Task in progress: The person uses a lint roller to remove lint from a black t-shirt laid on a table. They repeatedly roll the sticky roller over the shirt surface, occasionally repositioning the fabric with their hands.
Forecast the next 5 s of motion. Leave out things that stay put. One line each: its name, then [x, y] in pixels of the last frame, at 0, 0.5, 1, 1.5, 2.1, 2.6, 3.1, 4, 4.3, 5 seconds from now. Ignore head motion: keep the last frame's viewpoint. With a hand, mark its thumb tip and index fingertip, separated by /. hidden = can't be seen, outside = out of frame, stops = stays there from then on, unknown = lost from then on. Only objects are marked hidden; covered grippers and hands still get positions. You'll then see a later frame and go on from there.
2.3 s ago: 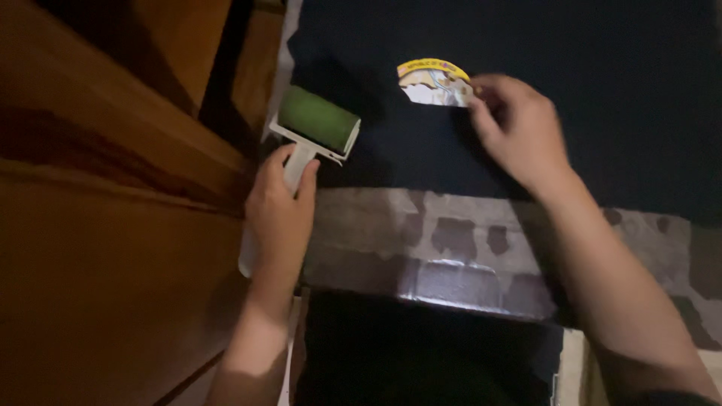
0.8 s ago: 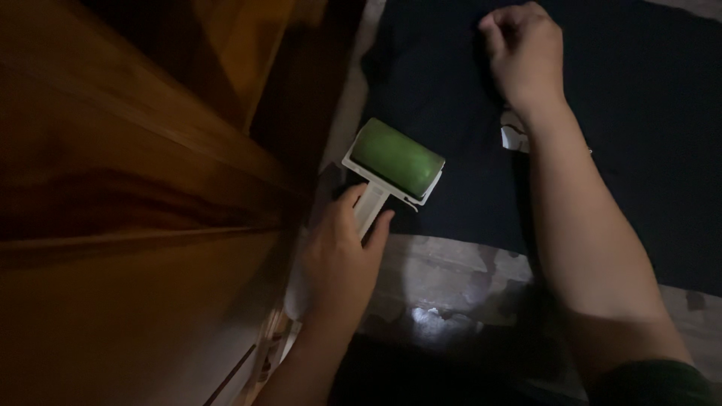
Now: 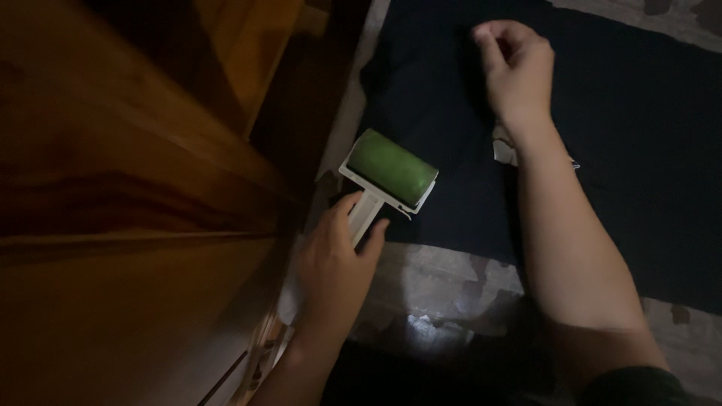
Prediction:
right hand: [480, 34]/[475, 32] [397, 50]/[400, 40] [485, 39]/[481, 29] [457, 63]/[462, 59] [457, 71]/[465, 64] [493, 29]/[490, 31] [450, 85]/[456, 75] [521, 5]/[507, 12] [448, 80]/[454, 60] [483, 42]/[479, 40]

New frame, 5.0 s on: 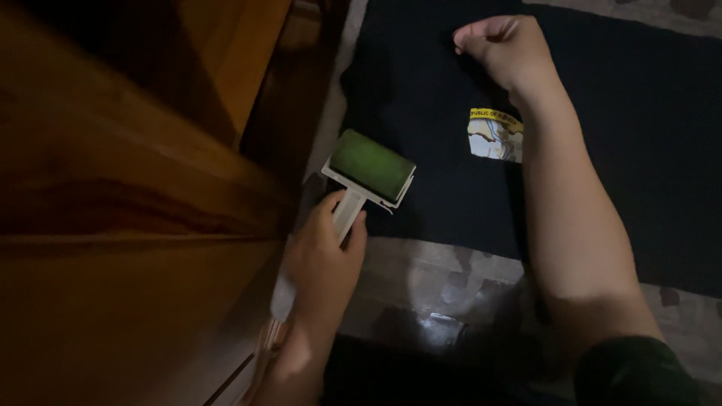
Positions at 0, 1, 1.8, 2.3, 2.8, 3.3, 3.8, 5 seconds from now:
green lint roller with white handle: [364, 180] [336, 235] [386, 125] [360, 168] [374, 182] [401, 178] stops
left hand: [361, 216]/[341, 194] [331, 266]/[317, 238] [386, 145]/[377, 152] [360, 201]/[346, 178] [370, 218]/[356, 190] [393, 211]/[378, 183] stops
right hand: [463, 38]/[459, 37] [482, 213]/[481, 186] [469, 179]/[480, 144] [561, 228]/[593, 187] [510, 230]/[515, 209] [478, 211]/[483, 206] [494, 284]/[488, 274] [493, 216]/[497, 204]

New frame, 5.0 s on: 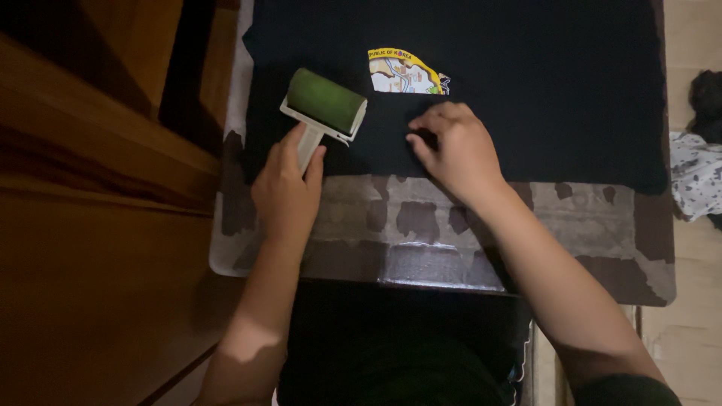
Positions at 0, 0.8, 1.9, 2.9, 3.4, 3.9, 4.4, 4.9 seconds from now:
green lint roller with white handle: [320, 113] [321, 114] [533, 148] [600, 127] [579, 128] [433, 171] [426, 129] [401, 138]
left hand: [321, 150]/[301, 124] [321, 150]/[300, 126] [509, 178]/[515, 144] [571, 150]/[576, 121] [549, 156]/[557, 124] [420, 192]/[415, 164] [414, 150]/[400, 124] [388, 169]/[375, 137]
right hand: [413, 139]/[415, 127] [410, 122]/[414, 118] outside [704, 191]/[709, 188] [622, 131]/[655, 96] [617, 136]/[675, 102] [540, 95]/[579, 53] [517, 18]/outside

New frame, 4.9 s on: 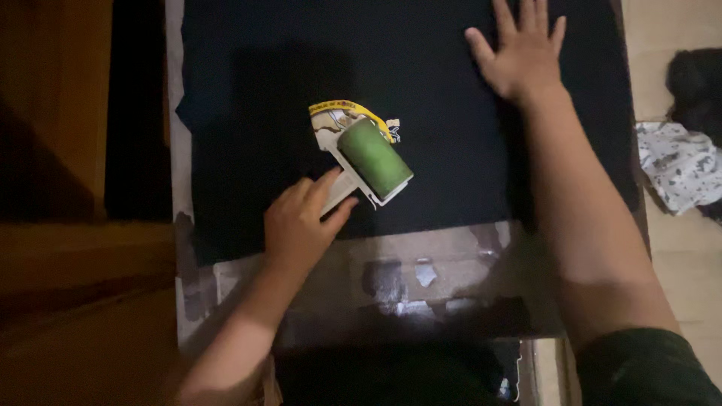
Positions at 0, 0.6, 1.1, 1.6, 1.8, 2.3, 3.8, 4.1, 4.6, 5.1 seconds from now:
green lint roller with white handle: [363, 168] [320, 183] [357, 164] [439, 167] [458, 176] [455, 197] hidden [422, 202] stops
black t-shirt with yellow map print: [406, 118] [406, 118] [406, 118] [406, 118] [406, 118] [406, 118] [445, 81] [422, 93] [410, 102] [410, 105]
left hand: [353, 200]/[336, 170] [320, 210]/[307, 180] [362, 205]/[356, 164] [327, 179]/[321, 154] [306, 168]/[268, 131] [294, 127]/[262, 100] [253, 35]/[244, 5] [222, 105]/[231, 86] [231, 204]/[241, 194] [222, 211]/[242, 199]
right hand: [472, 34]/outside [444, 95]/[464, 38] [387, 194]/[372, 182] [469, 180]/[465, 169] [493, 185]/[490, 174] [491, 200]/[484, 191] [341, 62]/[344, 42] [341, 109]/[334, 96] [336, 189]/[325, 181] [334, 207]/[324, 192]

